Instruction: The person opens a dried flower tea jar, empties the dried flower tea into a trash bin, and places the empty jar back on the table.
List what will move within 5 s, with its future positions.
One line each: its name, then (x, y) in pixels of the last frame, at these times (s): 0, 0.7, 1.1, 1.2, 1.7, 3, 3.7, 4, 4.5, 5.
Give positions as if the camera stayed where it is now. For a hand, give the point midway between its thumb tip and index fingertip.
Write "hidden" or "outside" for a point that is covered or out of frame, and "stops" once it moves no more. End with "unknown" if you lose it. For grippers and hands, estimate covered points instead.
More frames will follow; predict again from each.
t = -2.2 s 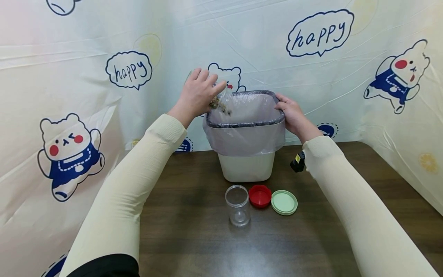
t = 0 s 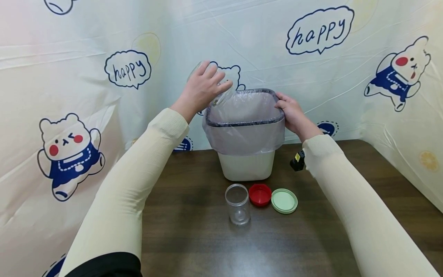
wide clear glass jar: (210, 85) (214, 82) (215, 82) (215, 82) (218, 82) (222, 87) (221, 85) (220, 84) (216, 80) (212, 79)
left hand: (213, 86) (217, 85) (222, 85) (223, 86) (221, 86) (223, 90) (220, 89) (221, 87) (222, 83) (219, 80)

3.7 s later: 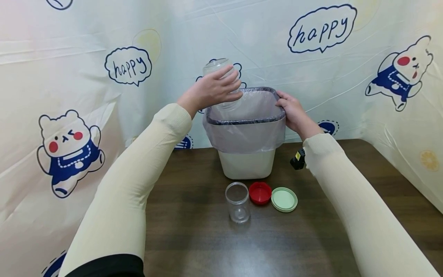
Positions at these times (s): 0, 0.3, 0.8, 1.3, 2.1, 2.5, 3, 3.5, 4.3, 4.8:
wide clear glass jar: (222, 83) (221, 82) (217, 78) (213, 76) (213, 78) (211, 74) (200, 73) (194, 85) (187, 100) (186, 113)
left hand: (222, 87) (223, 86) (223, 81) (221, 78) (212, 75) (208, 71) (199, 67) (192, 75) (184, 92) (182, 104)

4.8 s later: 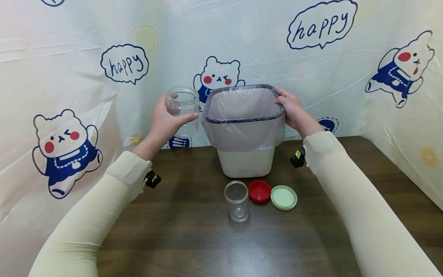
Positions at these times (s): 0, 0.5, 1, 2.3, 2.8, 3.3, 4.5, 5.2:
wide clear glass jar: (183, 112) (185, 127) (187, 141) (202, 171) (205, 178) (209, 182) (213, 186) hidden
left hand: (179, 103) (179, 117) (182, 133) (198, 166) (200, 173) (204, 178) (208, 182) unknown

